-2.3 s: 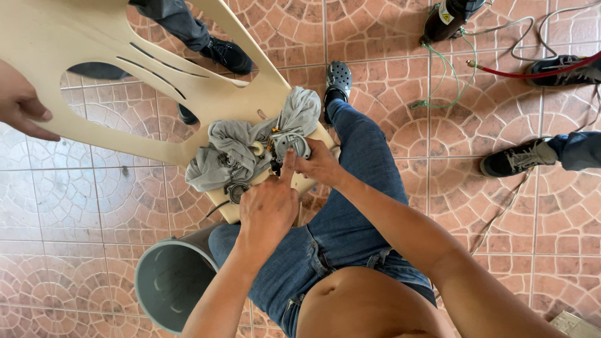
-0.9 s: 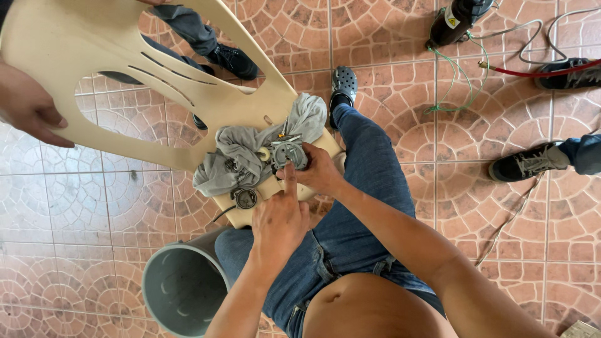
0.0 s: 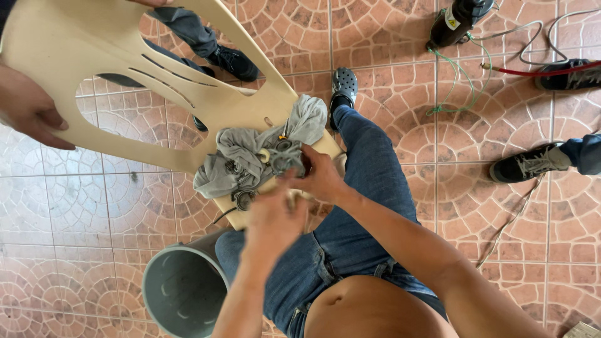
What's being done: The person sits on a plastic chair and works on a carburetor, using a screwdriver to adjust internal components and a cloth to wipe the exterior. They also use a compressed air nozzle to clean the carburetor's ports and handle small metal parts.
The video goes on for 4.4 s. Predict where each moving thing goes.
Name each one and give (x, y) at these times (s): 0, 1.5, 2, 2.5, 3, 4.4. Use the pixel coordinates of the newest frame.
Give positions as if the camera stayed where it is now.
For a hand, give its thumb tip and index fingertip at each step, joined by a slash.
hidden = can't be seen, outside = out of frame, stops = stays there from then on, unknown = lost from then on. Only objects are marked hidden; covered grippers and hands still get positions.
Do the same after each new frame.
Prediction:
gray metal carburetor: (288, 158) (286, 158) (287, 161) (289, 169) (345, 125) (186, 140)
left hand: (294, 196)/(286, 173) (294, 205)/(275, 172) (280, 202)/(279, 174) (293, 223)/(289, 211) (375, 205)/(367, 209) (232, 157)/(148, 137)
right hand: (281, 182)/(288, 155) (279, 180)/(292, 158) (284, 184)/(287, 145) (302, 167)/(286, 142) (348, 123)/(353, 102) (295, 212)/(306, 203)

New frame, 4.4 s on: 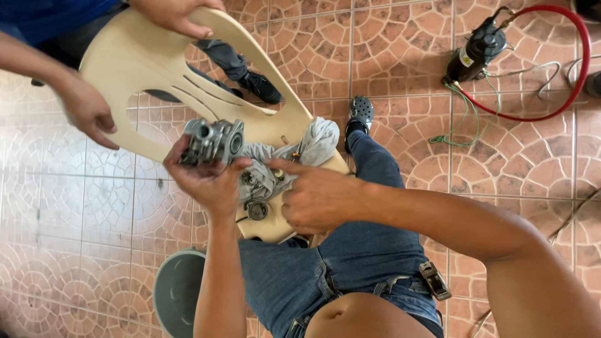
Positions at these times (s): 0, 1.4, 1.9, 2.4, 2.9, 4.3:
gray metal carburetor: (212, 143) (213, 151) (214, 150) (209, 149) (261, 171) (315, 190)
left hand: (248, 161)/(182, 137) (249, 171)/(187, 151) (249, 173)/(188, 152) (257, 153)/(196, 131) (290, 182)/(237, 171) (273, 227)/(248, 193)
right hand: (299, 217)/(311, 210) (288, 211)/(304, 209) (284, 214)/(301, 209) (365, 234)/(389, 234) (317, 223)/(330, 152) (315, 216)/(318, 176)

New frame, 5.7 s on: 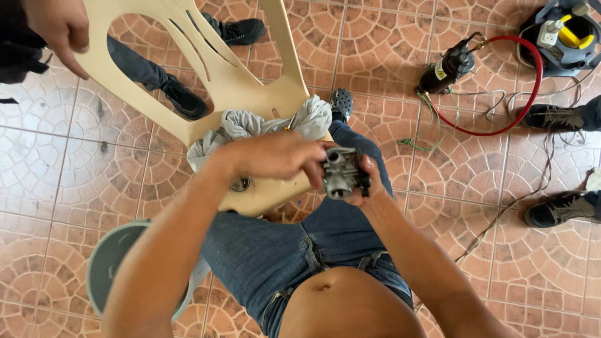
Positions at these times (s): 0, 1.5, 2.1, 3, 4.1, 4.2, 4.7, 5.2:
gray metal carburetor: (343, 174) (368, 161) (360, 141) (346, 149) (351, 144) (347, 146) (346, 143) (374, 144)
left hand: (320, 155)/(315, 180) (374, 221)/(375, 175) (355, 209)/(354, 169) (346, 210)/(344, 183) (354, 192)/(342, 162) (351, 190)/(338, 161) (348, 186)/(334, 161) (239, 179)/(237, 175)
right hand: (366, 156)/(319, 145) (413, 162)/(348, 122) (392, 125)/(336, 135) (371, 144)/(324, 151) (365, 135)/(325, 136) (357, 135)/(320, 139) (351, 137)/(319, 139) (399, 131)/(356, 137)

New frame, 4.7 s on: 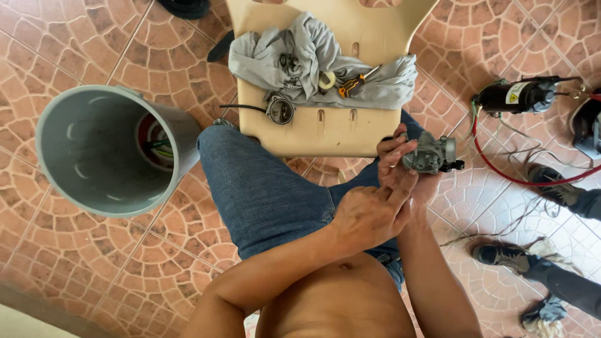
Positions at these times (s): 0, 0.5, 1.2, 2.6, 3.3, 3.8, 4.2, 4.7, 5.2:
gray metal carburetor: (431, 155) (453, 170) (446, 177) (432, 158) (433, 159) (448, 187) (456, 209) (459, 216) (458, 219)
small brass jet: hidden hidden hidden hidden hidden (359, 172) (418, 200) (440, 203) (476, 236)
left hand: (408, 205)/(411, 171) (273, 111)/(272, 104) (284, 108)/(285, 100) (287, 108)/(289, 102) (284, 90)/(283, 87) (342, 170)/(359, 159) (406, 203)/(429, 142) (438, 224)/(459, 124) (449, 231)/(457, 184)
right hand: (440, 152)/(403, 130) (491, 175)/(438, 149) (480, 183)/(434, 156) (470, 163)/(425, 143) (469, 169)/(429, 145) (493, 201)/(437, 167) (498, 228)/(451, 182) (499, 235)/(459, 193) (497, 237)/(453, 193)

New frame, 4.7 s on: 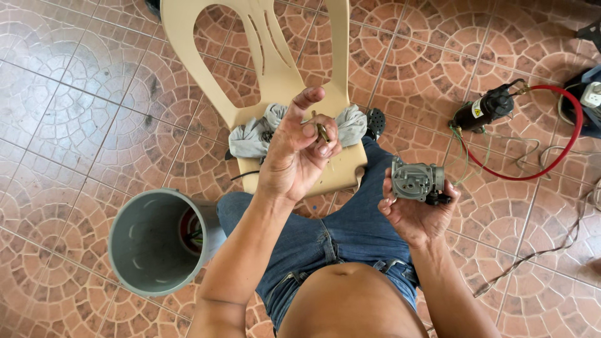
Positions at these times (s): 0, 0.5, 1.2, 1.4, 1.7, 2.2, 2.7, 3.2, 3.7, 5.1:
gray metal carburetor: (417, 181) (419, 185) (404, 174) (401, 174) (400, 178) (387, 181) (380, 179) (375, 173) (367, 171) (397, 179)
small brass jet: (323, 132) (337, 136) (382, 171) (394, 181) (389, 181) hidden hidden hidden hidden hidden
left hand: (310, 134)/(320, 93) (327, 142)/(301, 107) (378, 184)/(379, 169) (387, 198)/(388, 181) (383, 192)/(386, 178) (374, 188)/(379, 175) (364, 188)/(363, 171) (356, 180)/(349, 163) (346, 179)/(344, 162) (330, 141)/(324, 131)
right hand: (453, 184)/(409, 164) (454, 187)/(407, 166) (443, 180)/(398, 159) (440, 179)/(390, 158) (438, 185)/(395, 163) (421, 186)/(388, 167) (411, 184)/(385, 169) (403, 176)/(374, 164) (391, 173)/(364, 165) (419, 175)/(393, 167)

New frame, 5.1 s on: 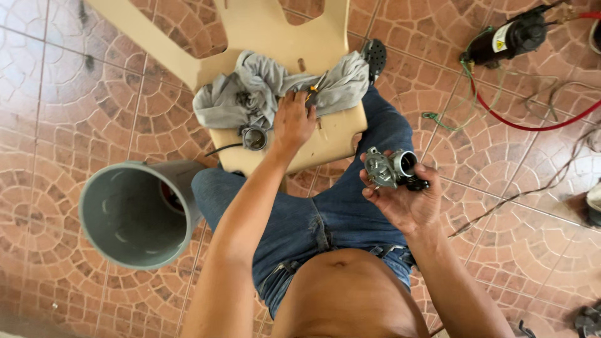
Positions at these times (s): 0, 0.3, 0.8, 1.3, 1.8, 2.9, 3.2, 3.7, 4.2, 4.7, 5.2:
gray metal carburetor: (392, 168) (416, 141) (419, 152) (411, 181) (407, 187) (409, 191) (390, 181) (410, 156) (367, 118) (306, 81) (318, 91)
orange and black screwdriver: (312, 92) (317, 90) (318, 209) (301, 267) (308, 268) (324, 255) (329, 225) (314, 102) (316, 89) (305, 84) (294, 79)
left hand: (313, 107)/(304, 95) (316, 99)/(304, 88) (324, 204)/(320, 179) (316, 239)/(314, 226) (317, 241)/(317, 231) (325, 236)/(324, 212) (331, 220)/(329, 200) (325, 116)/(311, 96) (333, 100)/(313, 81) (267, 94)/(276, 79) (256, 119)/(253, 115)
right hand: (419, 166)/(387, 153) (452, 140)/(416, 122) (463, 165)/(418, 129) (459, 199)/(413, 159) (454, 203)/(408, 162) (446, 210)/(410, 164) (420, 186)/(394, 164) (438, 160)/(412, 146) (395, 106)/(365, 108) (320, 66)/(300, 65) (335, 79)/(315, 80)

